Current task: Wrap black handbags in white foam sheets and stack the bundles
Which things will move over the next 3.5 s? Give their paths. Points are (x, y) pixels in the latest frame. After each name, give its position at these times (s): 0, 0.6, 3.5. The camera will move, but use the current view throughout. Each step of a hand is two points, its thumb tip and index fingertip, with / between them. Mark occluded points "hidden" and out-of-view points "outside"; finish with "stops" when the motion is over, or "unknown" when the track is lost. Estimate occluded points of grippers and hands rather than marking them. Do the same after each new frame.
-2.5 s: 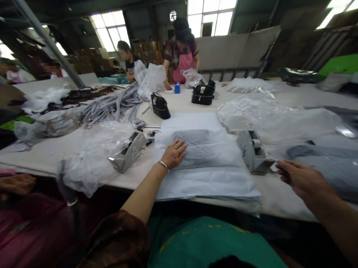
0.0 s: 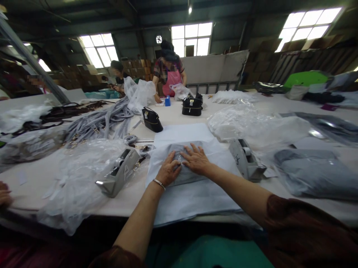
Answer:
left hand: (179, 168)/(180, 166) (181, 157)/(179, 148) (296, 169)/(290, 149)
right hand: (184, 161)/(182, 152) (187, 155)/(187, 145) unknown

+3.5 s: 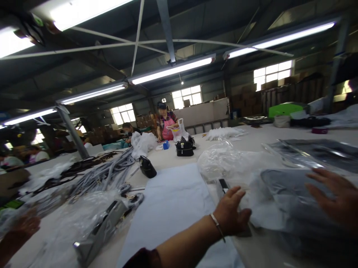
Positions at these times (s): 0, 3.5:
left hand: (251, 214)/(245, 191) (185, 239)/(180, 224)

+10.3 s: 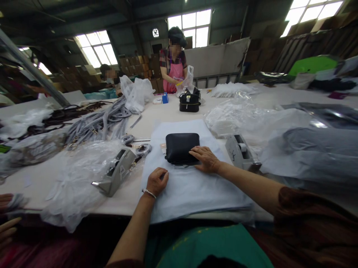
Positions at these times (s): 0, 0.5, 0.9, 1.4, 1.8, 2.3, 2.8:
beige and white hang tag: (163, 147) (163, 147) (163, 147) (163, 147) (163, 147) (157, 150) (152, 152)
left hand: (167, 173)/(168, 175) (168, 175)/(170, 176) (186, 173)/(186, 169) (186, 160)/(186, 158) (173, 166)/(174, 168) (163, 147)/(163, 143) (153, 151)/(151, 152)
right hand: (196, 165)/(189, 153) (191, 154)/(181, 146) (191, 149)/(180, 143) (192, 154)/(182, 148) (197, 159)/(184, 153) stops

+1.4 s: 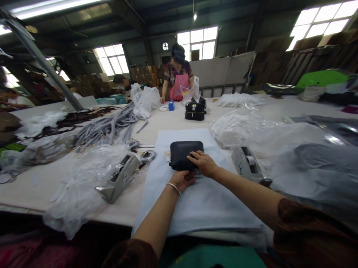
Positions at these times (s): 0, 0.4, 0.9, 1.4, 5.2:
beige and white hang tag: (168, 156) (168, 156) (162, 158) (157, 159) (153, 170)
left hand: (191, 170)/(191, 168) (178, 175)/(178, 177) (168, 154)/(168, 150) (157, 158)/(156, 159) (184, 168)/(188, 159)
right hand: (197, 164)/(187, 157) (202, 169)/(188, 162) stops

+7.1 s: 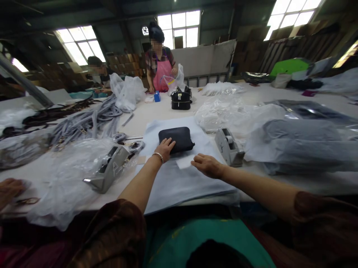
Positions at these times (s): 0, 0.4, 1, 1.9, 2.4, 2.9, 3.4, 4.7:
small white protective sheet: (186, 161) (177, 158) (177, 157) hidden hidden hidden hidden hidden
left hand: (168, 155)/(175, 142) (168, 155)/(175, 142) (168, 156)/(175, 143) (173, 145)/(173, 143) (173, 138)/(173, 131) stops
right hand: (195, 165)/(193, 166) (184, 161)/(184, 162) (183, 160)/(183, 162) (171, 138)/(170, 132) (176, 136)/(171, 133) (174, 123)/(174, 122) (175, 123)/(176, 124) (173, 121)/(172, 122)

